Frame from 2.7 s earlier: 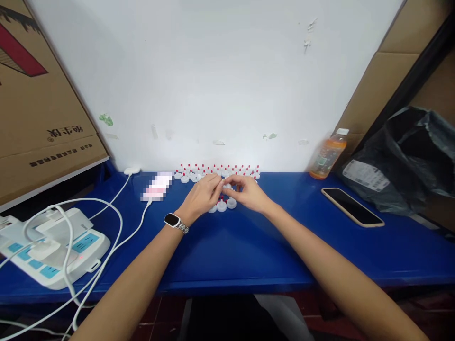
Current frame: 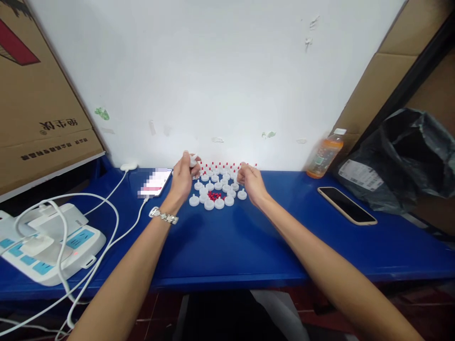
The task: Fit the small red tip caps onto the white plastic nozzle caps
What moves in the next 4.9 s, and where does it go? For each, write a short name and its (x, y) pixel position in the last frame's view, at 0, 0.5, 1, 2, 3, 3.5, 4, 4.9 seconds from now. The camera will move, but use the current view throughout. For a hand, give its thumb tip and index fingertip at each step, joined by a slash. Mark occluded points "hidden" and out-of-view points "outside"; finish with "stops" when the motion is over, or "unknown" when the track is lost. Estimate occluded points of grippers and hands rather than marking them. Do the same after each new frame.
white plastic nozzle cap: (193, 161) (220, 182) hidden hidden hidden hidden hidden hidden
white plastic nozzle cap: hidden hidden (245, 185) (220, 178) (217, 183) hidden hidden hidden
white plastic nozzle cap: hidden hidden hidden hidden hidden hidden (234, 174) (220, 180)
left hand: (197, 160)/(207, 165) (225, 186)/(223, 173) (229, 189)/(227, 184) (224, 183)/(225, 176) (223, 188)/(223, 178) (224, 189)/(221, 185) (222, 186)/(220, 188) (223, 184)/(225, 175)
right hand: (237, 163)/(240, 178) (227, 174)/(227, 176) (248, 181)/(246, 181) (224, 172)/(229, 182) (223, 176)/(224, 178) (238, 175)/(235, 175) (234, 170)/(234, 168) (223, 173)/(228, 182)

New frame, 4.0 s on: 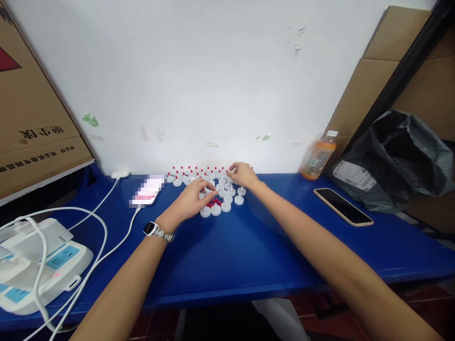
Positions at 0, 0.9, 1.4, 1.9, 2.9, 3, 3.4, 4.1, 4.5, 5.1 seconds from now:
white plastic nozzle cap: (230, 178) (216, 187) (210, 179) (210, 179) (187, 182) (186, 182) hidden hidden hidden hidden
white plastic nozzle cap: hidden hidden hidden hidden hidden hidden (200, 184) (212, 182) (213, 182) (188, 171)
left hand: (218, 193)/(216, 194) (219, 190)/(220, 181) (215, 178)/(215, 184) (212, 181)/(213, 178) (196, 181)/(193, 179) (196, 181)/(193, 180) (192, 180)/(193, 181) (214, 187)/(215, 180) (215, 187)/(218, 177) (190, 168)/(202, 173)
right hand: (229, 175)/(229, 173) (218, 179)/(224, 188) (217, 169)/(224, 185) (222, 171)/(225, 185) (208, 181)/(207, 182) (209, 183)/(207, 184) (198, 179)/(200, 178) (216, 174)/(219, 187) (217, 173)/(223, 187) (224, 169)/(231, 184)

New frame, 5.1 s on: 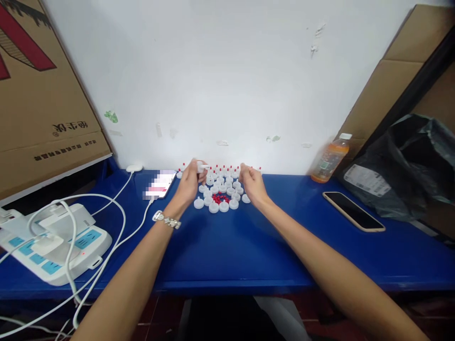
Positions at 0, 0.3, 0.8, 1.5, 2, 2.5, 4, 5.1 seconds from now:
white plastic nozzle cap: (201, 167) (218, 181) (210, 172) hidden hidden hidden hidden hidden
left hand: (203, 164)/(213, 170) (221, 183)/(222, 179) (213, 175)/(210, 168) (198, 183)/(202, 182) (200, 182)/(203, 183) (216, 186)/(215, 172) (214, 181)/(214, 174) (204, 185)/(200, 182)
right hand: (235, 166)/(242, 182) (226, 181)/(229, 185) (212, 167)/(216, 171) (206, 182)/(204, 184) (207, 177)/(212, 176) (212, 174)/(217, 178) (226, 184)/(229, 189) (206, 172)/(208, 171)

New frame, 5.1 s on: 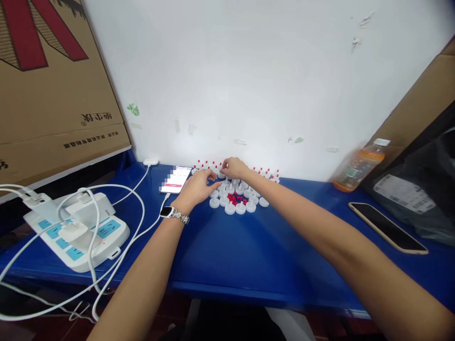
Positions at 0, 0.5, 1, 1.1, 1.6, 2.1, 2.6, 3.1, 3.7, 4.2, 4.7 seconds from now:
white plastic nozzle cap: (222, 174) (233, 172) (241, 177) (242, 174) (228, 181) hidden hidden hidden hidden hidden hidden
left hand: (221, 183)/(217, 179) (233, 179)/(230, 171) (248, 183)/(245, 175) (247, 179)/(243, 175) (235, 188)/(232, 179) (217, 178)/(212, 171) (219, 181)/(217, 179) (235, 183)/(233, 171) (234, 180)/(235, 168) (232, 186)/(228, 168) (222, 183)/(219, 178)
right hand: (222, 170)/(223, 169) (239, 168)/(240, 174) (248, 170)/(248, 185) (249, 169)/(249, 183) (242, 181)/(239, 187) (226, 163)/(225, 164) (226, 168)/(227, 168) (234, 166)/(237, 174) (244, 183)/(247, 190) (238, 169)/(239, 171) (230, 171)/(229, 173)

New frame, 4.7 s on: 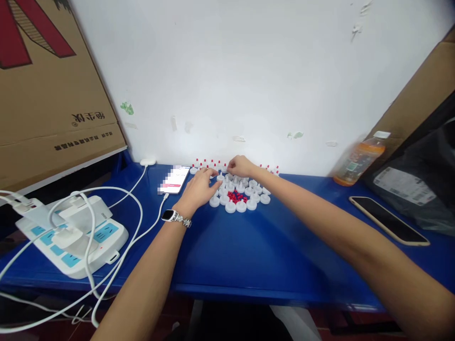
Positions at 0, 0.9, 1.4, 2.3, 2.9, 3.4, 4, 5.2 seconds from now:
white plastic nozzle cap: hidden hidden hidden hidden (215, 171) (226, 175) (228, 179) hidden
left hand: (221, 181)/(218, 177) (240, 181)/(238, 174) (234, 169)/(233, 168) (218, 176)/(213, 176) (212, 177)/(210, 182) (234, 181)/(229, 174) (233, 185)/(230, 176) (216, 183)/(212, 184)
right hand: (229, 169)/(228, 171) (240, 171)/(242, 181) unknown

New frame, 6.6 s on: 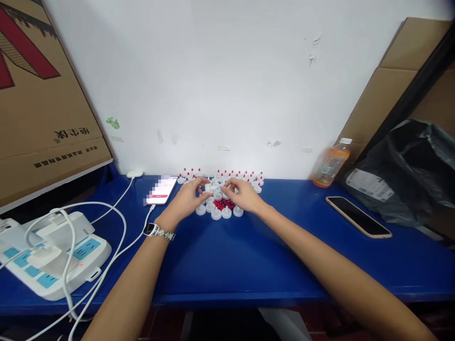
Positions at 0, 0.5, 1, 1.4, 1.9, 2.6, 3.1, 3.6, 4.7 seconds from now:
white plastic nozzle cap: hidden hidden (195, 186) (203, 186) (222, 185) (200, 172) (209, 186) hidden hidden
white plastic nozzle cap: hidden hidden hidden hidden hidden hidden hidden (192, 193) (217, 186)
left hand: (213, 194)/(210, 185) (193, 194)/(189, 193) (190, 194)/(188, 195) (208, 191)/(208, 181) (226, 192)/(225, 183) (207, 178)/(204, 170) (213, 191)/(211, 181) (183, 201)/(185, 201) (219, 189)/(219, 184)
right hand: (221, 189)/(224, 192) (200, 183)/(199, 184) (196, 185)/(197, 180) (206, 184)/(208, 184) (226, 179)/(227, 193) (233, 171)/(238, 186) (216, 182)/(218, 185) (196, 188)/(195, 189) (221, 180)/(224, 189)

